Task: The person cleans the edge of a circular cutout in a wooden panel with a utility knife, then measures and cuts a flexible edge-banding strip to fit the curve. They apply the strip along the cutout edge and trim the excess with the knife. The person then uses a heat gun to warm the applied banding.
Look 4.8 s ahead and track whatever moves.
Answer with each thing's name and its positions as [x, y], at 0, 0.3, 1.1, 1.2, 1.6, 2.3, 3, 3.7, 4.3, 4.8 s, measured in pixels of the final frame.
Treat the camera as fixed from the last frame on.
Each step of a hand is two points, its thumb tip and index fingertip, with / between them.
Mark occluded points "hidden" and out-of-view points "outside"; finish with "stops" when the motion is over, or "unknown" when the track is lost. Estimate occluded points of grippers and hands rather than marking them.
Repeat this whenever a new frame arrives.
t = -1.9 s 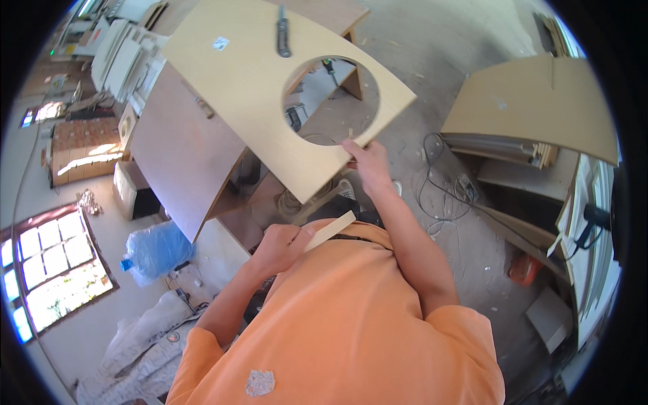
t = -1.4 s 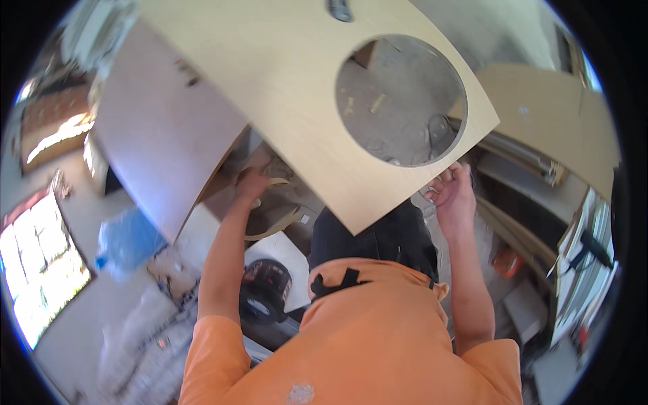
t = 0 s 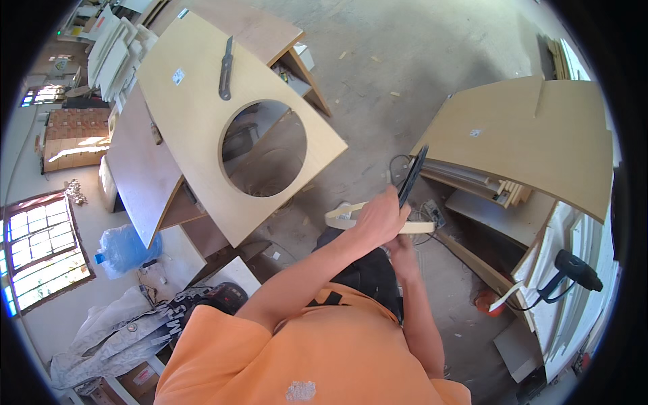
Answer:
flexible beige edge-banding strip: [349, 219] [452, 160] outside outside outside outside [189, 5] stops
black metal C-clamp: [412, 177] [430, 98] outside outside outside outside [166, 11] [169, 13] [174, 16] [174, 16]
left hand: [404, 204]/[389, 204] [434, 132]/[421, 136] outside outside outside outside/[191, 1] [177, 18]/[175, 19] stops
right hand: [384, 235]/[382, 224] [426, 161]/[422, 153] outside outside outside outside [205, 19]/[201, 25] [210, 32]/[206, 36] [224, 40]/[216, 44] [218, 39]/[218, 46]

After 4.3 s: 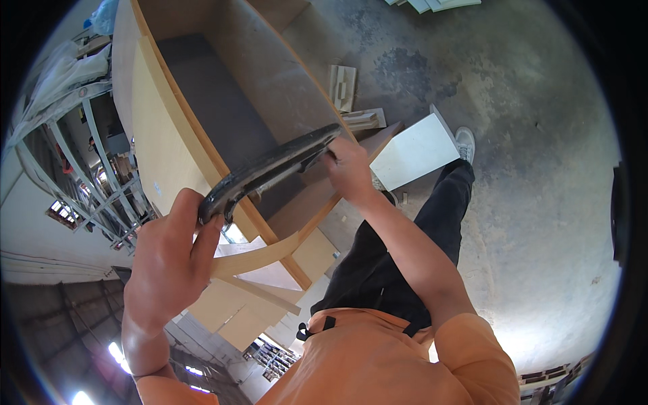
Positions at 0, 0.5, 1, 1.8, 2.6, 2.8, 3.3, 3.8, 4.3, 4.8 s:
flexible beige edge-banding strip: [243, 262] [242, 263] [244, 261] [245, 258] [240, 263] [238, 264] [242, 261] [155, 269] [167, 265] [246, 341]
black metal C-clamp: [269, 170] [264, 179] [264, 179] [267, 177] [272, 194] [271, 192] [269, 181] [227, 186] [217, 211] [166, 346]
left hand: [214, 219]/[200, 219] [211, 228]/[201, 224] [211, 227]/[202, 223] [215, 223]/[204, 222] [211, 244]/[207, 232] [210, 245]/[207, 231] [219, 232]/[208, 225] [226, 240]/[222, 221] [236, 230]/[221, 217] [236, 332]/[238, 331]
right hand: [326, 154]/[318, 139] [317, 154]/[306, 145] [331, 144]/[318, 146] [329, 152]/[323, 126] [305, 165]/[313, 156] [315, 168]/[315, 163] [310, 133]/[308, 155] [312, 134]/[324, 149] [332, 128]/[328, 135] [314, 319]/[318, 311]

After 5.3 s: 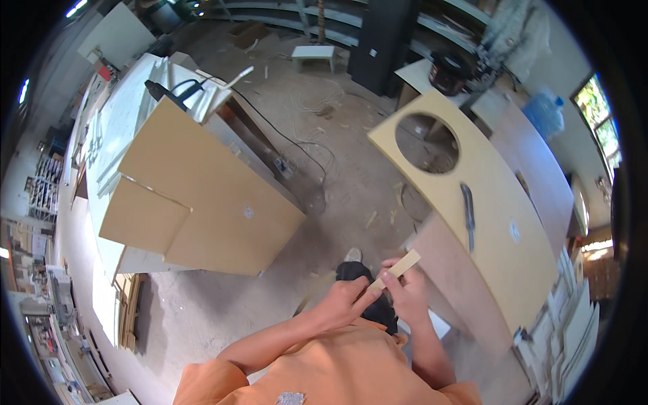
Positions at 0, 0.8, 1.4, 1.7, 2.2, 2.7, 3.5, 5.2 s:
flexible beige edge-banding strip: [390, 275] [296, 88] [262, 76] [277, 67] [296, 67] [282, 65] [199, 79] [210, 57]
blue and black heat gun: [169, 96] [169, 96] [169, 96] [169, 96] [169, 96] [169, 96] [189, 93] [209, 84]
smaller wooden panel with banded circular cutout: hidden [215, 90] [215, 90] [215, 90] [215, 90] [220, 85] [235, 77] [255, 73]
left hand: [377, 288]/[365, 291] [292, 99]/[284, 102] [266, 70]/[265, 80] [281, 57]/[280, 66] [301, 58]/[298, 67] [287, 56]/[286, 61] [204, 73]/[207, 77] [215, 55]/[197, 61]
right hand: [384, 272]/[384, 265] [309, 49]/[312, 48] [132, 97]/[129, 99] [205, 66]/[203, 65] [219, 84]/[220, 89] [216, 79]/[218, 84] [235, 73]/[235, 75] [235, 50]/[240, 56]

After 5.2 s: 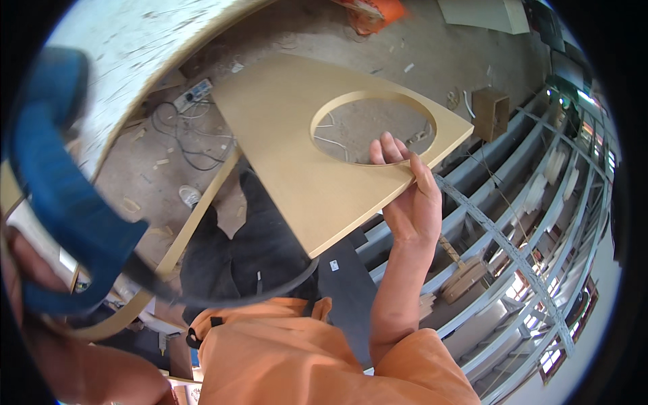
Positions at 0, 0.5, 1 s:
flexible beige edge-banding strip: [172, 258] [180, 254] [39, 106]
blue and black heat gun: [56, 162] [36, 158] hidden
smaller wooden panel with banded circular cutout: [309, 152] [306, 147] [251, 109]
right hand: [418, 153]/[396, 142] [406, 152]/[391, 132] [266, 81]/[275, 74]

